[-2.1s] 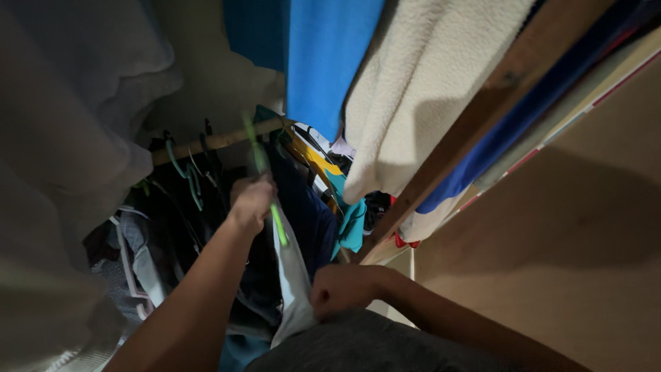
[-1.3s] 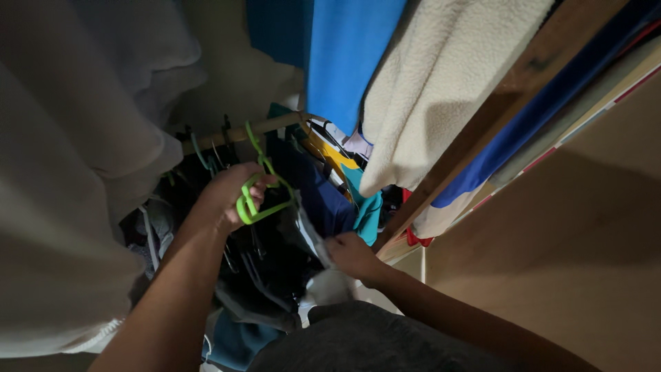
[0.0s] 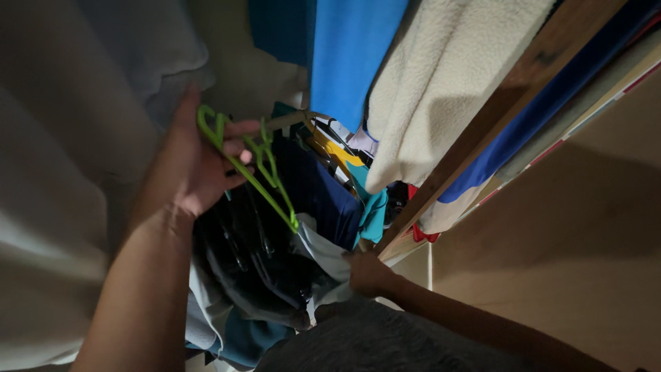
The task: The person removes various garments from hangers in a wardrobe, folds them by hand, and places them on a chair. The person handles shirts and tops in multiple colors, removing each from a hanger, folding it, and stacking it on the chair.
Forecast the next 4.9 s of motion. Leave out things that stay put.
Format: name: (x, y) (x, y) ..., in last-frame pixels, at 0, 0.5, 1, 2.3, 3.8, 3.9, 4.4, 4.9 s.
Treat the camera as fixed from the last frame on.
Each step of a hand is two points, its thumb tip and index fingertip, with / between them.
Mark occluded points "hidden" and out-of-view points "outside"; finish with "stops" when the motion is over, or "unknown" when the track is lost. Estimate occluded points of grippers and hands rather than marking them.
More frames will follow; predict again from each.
lime green plastic hanger: (251, 165) (255, 161) (270, 166) (250, 143) stops
light blue shirt: (326, 263) (330, 265) (327, 249) (350, 235) outside outside outside outside
left hand: (186, 87)/(249, 124) (188, 85)/(253, 121) (293, 203)/(284, 191) (305, 205)/(306, 193) outside/(206, 359) outside outside unknown
right hand: (355, 279)/(344, 253) (346, 240)/(331, 222) (345, 221)/(331, 205) (361, 210)/(356, 187) outside/(235, 349) outside outside outside

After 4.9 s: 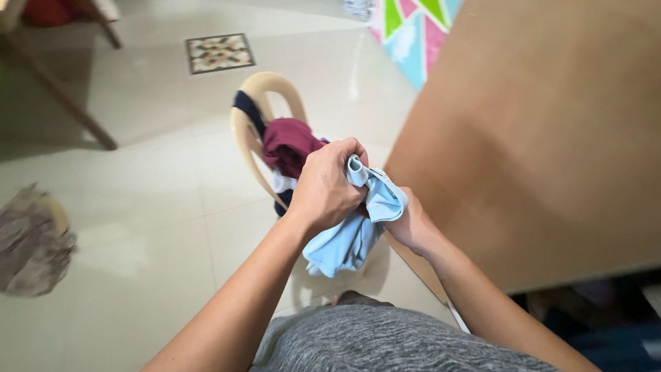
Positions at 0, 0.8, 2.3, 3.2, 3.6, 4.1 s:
light blue shirt: (353, 222) (281, 158) (272, 76) hidden hidden hidden
left hand: (367, 183)/(359, 168) (251, 89)/(235, 81) (404, 105)/(399, 118) (660, 268)/(649, 279) outside outside
right hand: (372, 207)/(369, 205) (294, 188)/(287, 176) (404, 123)/(394, 130) (646, 288)/(611, 280) outside outside

